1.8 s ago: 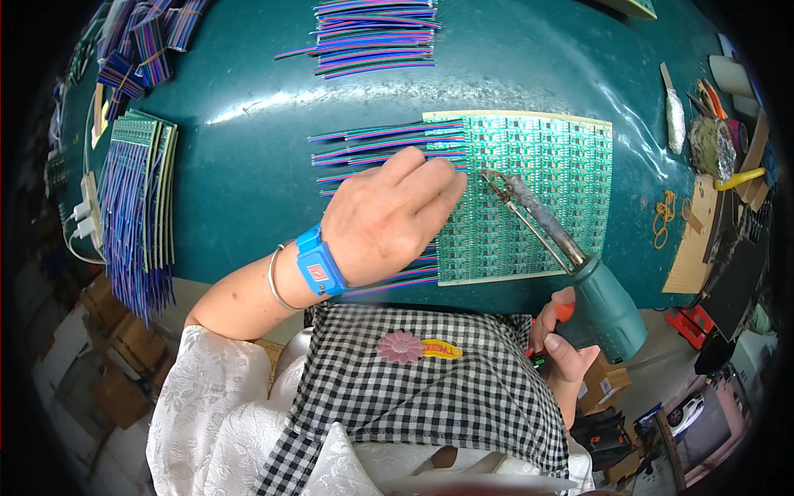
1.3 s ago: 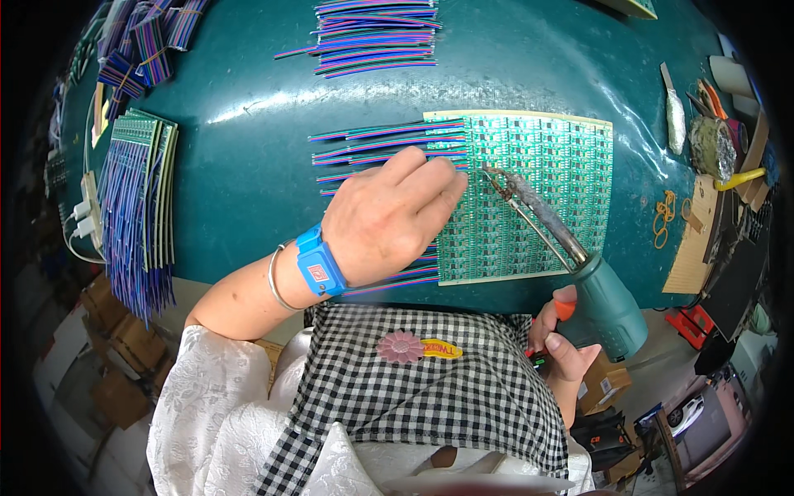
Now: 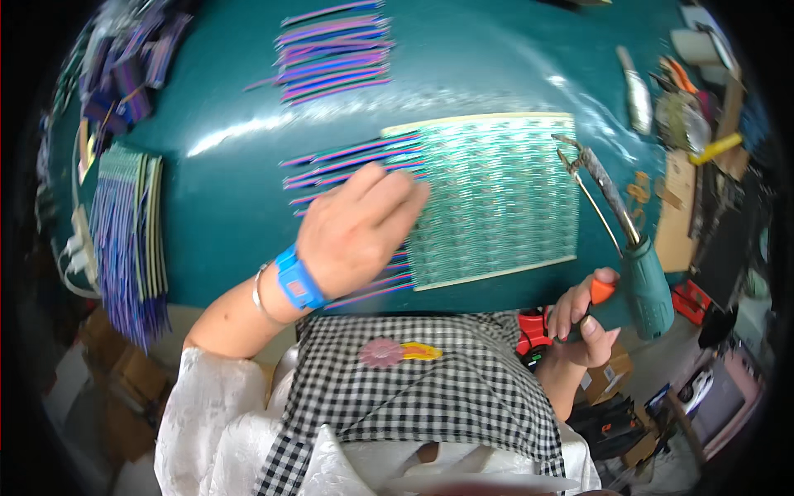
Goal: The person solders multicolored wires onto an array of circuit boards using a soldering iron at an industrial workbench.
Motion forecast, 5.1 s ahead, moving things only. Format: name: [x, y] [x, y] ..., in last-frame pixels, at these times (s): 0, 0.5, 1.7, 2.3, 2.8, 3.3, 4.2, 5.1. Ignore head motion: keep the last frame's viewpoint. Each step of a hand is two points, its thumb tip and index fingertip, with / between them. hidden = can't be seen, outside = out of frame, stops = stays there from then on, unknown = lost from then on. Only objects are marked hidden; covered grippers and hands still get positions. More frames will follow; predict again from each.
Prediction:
green soldering gun: [639, 254] [715, 228] [668, 308] [594, 275] [550, 285] [536, 283] [534, 278] [542, 278]
multicolored ribbon wire: hidden hidden [325, 97] [331, 79] [370, 205] [365, 201] stops
left hand: [393, 220]/[423, 190] [379, 202]/[409, 185] [374, 93]/[368, 87] [371, 72]/[384, 56] [401, 210]/[418, 195] [388, 215]/[421, 197] [389, 217]/[421, 199] [387, 225]/[419, 199]
right hand: [592, 323]/[601, 262] [688, 247]/[693, 220] [605, 357]/[645, 307] [553, 345]/[576, 283] [510, 348]/[526, 296] [497, 347]/[507, 313] [502, 342]/[515, 314] [504, 345]/[521, 314]

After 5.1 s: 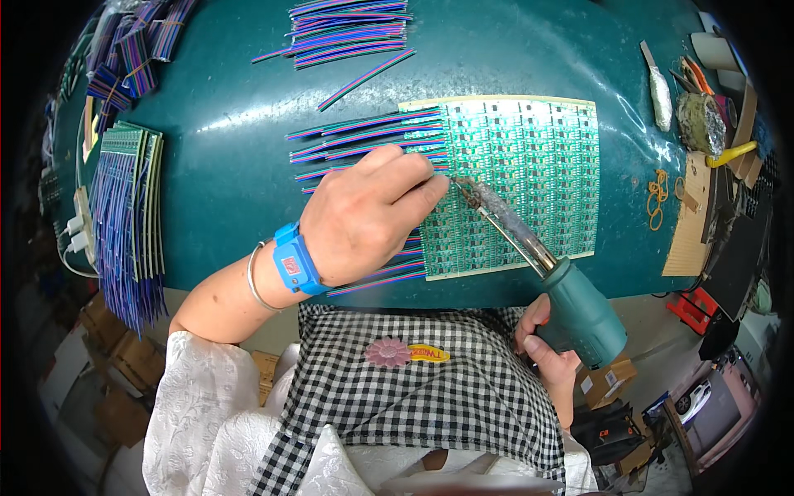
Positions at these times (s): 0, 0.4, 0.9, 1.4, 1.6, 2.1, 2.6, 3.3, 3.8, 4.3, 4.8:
green soldering gun: [561, 275] [571, 277] [577, 278] [560, 279] [577, 280] [595, 273] [596, 273] [574, 295] [563, 284] [581, 283] [561, 287]
multicolored ribbon wire: [366, 77] [366, 77] [366, 77] [366, 77] [366, 77] [366, 77] [357, 84] [383, 200] stops
right hand: [517, 344]/[536, 312] [531, 350]/[538, 299] [531, 346]/[546, 312] [521, 342]/[537, 317] [527, 347]/[543, 312] [551, 340]/[564, 280] [553, 341]/[569, 279] [533, 359]/[548, 301] [523, 347]/[537, 310] [543, 345]/[552, 307] [519, 350]/[537, 323]

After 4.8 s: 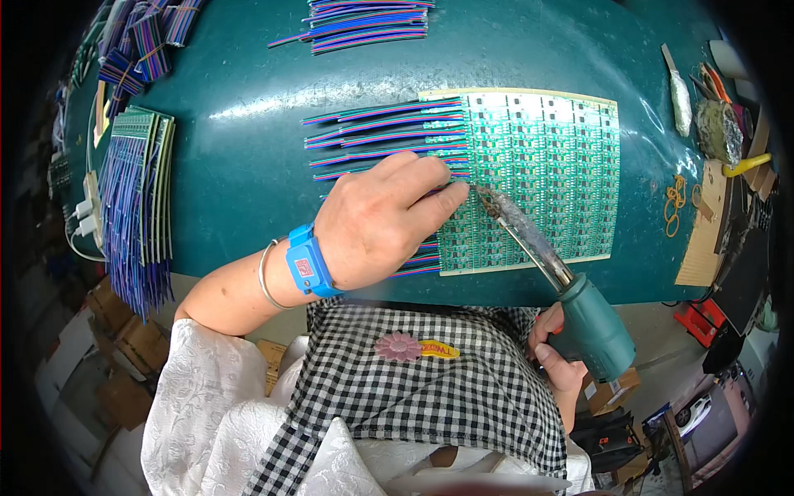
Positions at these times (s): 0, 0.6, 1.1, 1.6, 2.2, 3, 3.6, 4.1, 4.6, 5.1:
green soldering gun: [574, 289] [595, 286] [593, 287] [577, 287] [584, 291] [587, 281] [602, 279] [723, 293] [755, 246] [707, 267]
multicolored ribbon wire: [397, 188] [397, 189] [397, 189] [394, 191] [395, 190] [394, 190] [392, 193] [391, 198] [390, 204] [390, 204]
left hand: [423, 211]/[459, 189] [425, 211]/[459, 190] [425, 212]/[459, 190] [422, 213]/[459, 190] [423, 211]/[461, 188] [428, 217]/[461, 188] [424, 220]/[458, 188] [412, 209]/[455, 187] [341, 222]/[355, 207] [408, 45]/[397, 38]
right hand: [528, 351]/[548, 324] [546, 354]/[562, 311] [544, 355]/[559, 305] [536, 351]/[550, 321] [545, 353]/[558, 319] [544, 352]/[556, 315] [556, 349]/[572, 292] [661, 340]/[690, 281] [709, 267]/[727, 244] [636, 325]/[679, 279]

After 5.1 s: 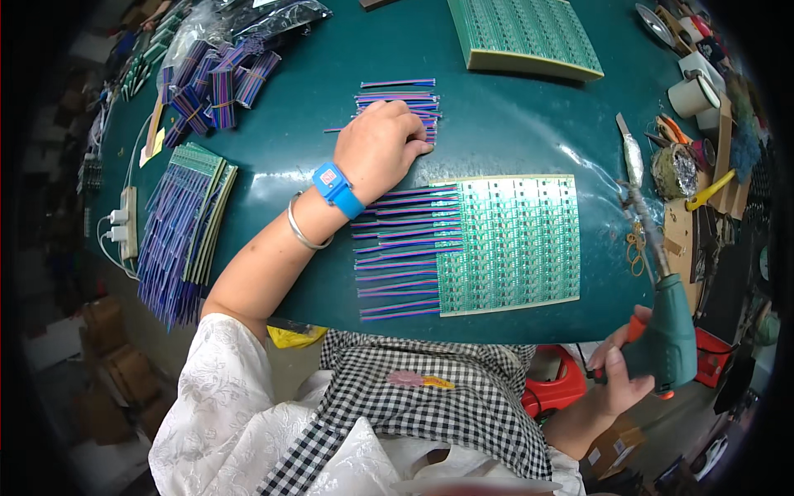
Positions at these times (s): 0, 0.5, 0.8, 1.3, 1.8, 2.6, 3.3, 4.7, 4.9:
green soldering gun: [669, 285] [613, 299] [603, 304] [571, 336] [569, 338] [556, 330] [564, 331] [572, 330] [565, 334]
multicolored ribbon wire: [391, 144] [384, 150] [384, 155] [411, 254] [412, 262] stops
left hand: [425, 142]/[419, 135] [418, 147]/[410, 139] [415, 148]/[408, 143] [434, 266]/[459, 251] [430, 274]/[459, 259] [430, 276]/[458, 259] stops
right hand: [610, 348]/[646, 304] [567, 364]/[592, 315] [558, 369]/[581, 318] [535, 396]/[552, 348] [533, 398]/[550, 350] [524, 388]/[539, 361] [531, 386]/[544, 361] [538, 389]/[547, 357] [534, 388]/[543, 350]

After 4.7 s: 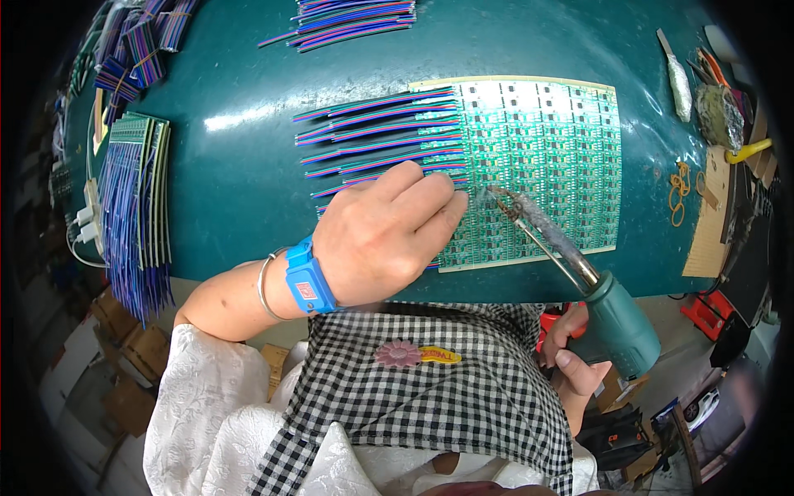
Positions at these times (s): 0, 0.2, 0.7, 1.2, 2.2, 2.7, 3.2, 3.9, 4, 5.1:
green soldering gun: [600, 286] [591, 290] [582, 292] [603, 289] [606, 279] [608, 280] [592, 301] [576, 293] stops
multicolored ribbon wire: hidden hidden hidden hidden [343, 51] [348, 49] [395, 207] stops
left hand: [425, 224]/[459, 197] [423, 226]/[458, 196] [424, 229]/[458, 196] [420, 227]/[454, 198] [385, 46]/[374, 31] [385, 45]/[378, 37] [425, 216]/[460, 201] [423, 221]/[459, 206] [424, 223]/[459, 205] [432, 224]/[454, 207]
right hand: [557, 359]/[568, 317] [552, 356]/[563, 306] [543, 355]/[563, 325] [559, 360]/[571, 300] [565, 352]/[579, 295] [566, 354]/[582, 294] [551, 369]/[567, 311] [536, 357]/[553, 321] [531, 356]/[551, 324] [534, 360]/[551, 330]

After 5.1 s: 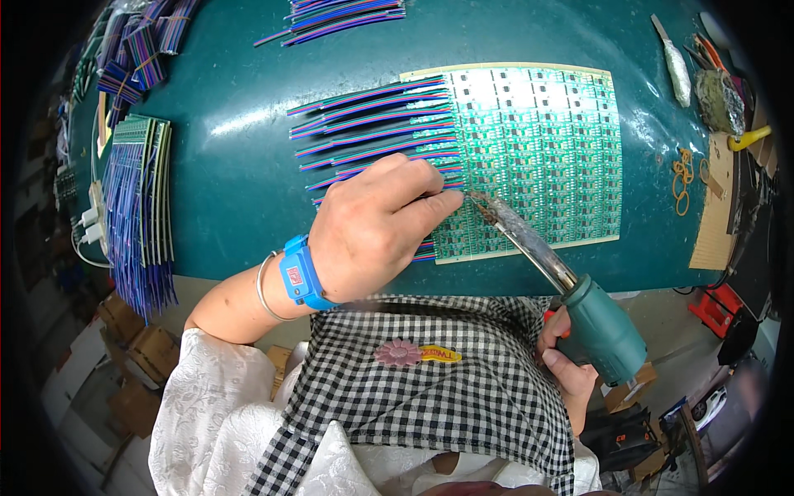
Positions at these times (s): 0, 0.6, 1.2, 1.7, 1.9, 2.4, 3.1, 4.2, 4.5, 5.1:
green soldering gun: [578, 290] [588, 294] [594, 296] [577, 301] [593, 301] [614, 291] [612, 283] [579, 308] [577, 304] [590, 304]
multicolored ribbon wire: hidden hidden hidden hidden hidden hidden [338, 51] [396, 216] stops
right hand: [538, 357]/[556, 326] [548, 358]/[563, 328] [551, 361]/[567, 322] [535, 356]/[551, 331] [544, 366]/[560, 319] [570, 360]/[587, 302] [571, 349]/[591, 295] [537, 370]/[552, 324] [535, 363]/[548, 336] [548, 364]/[559, 333]

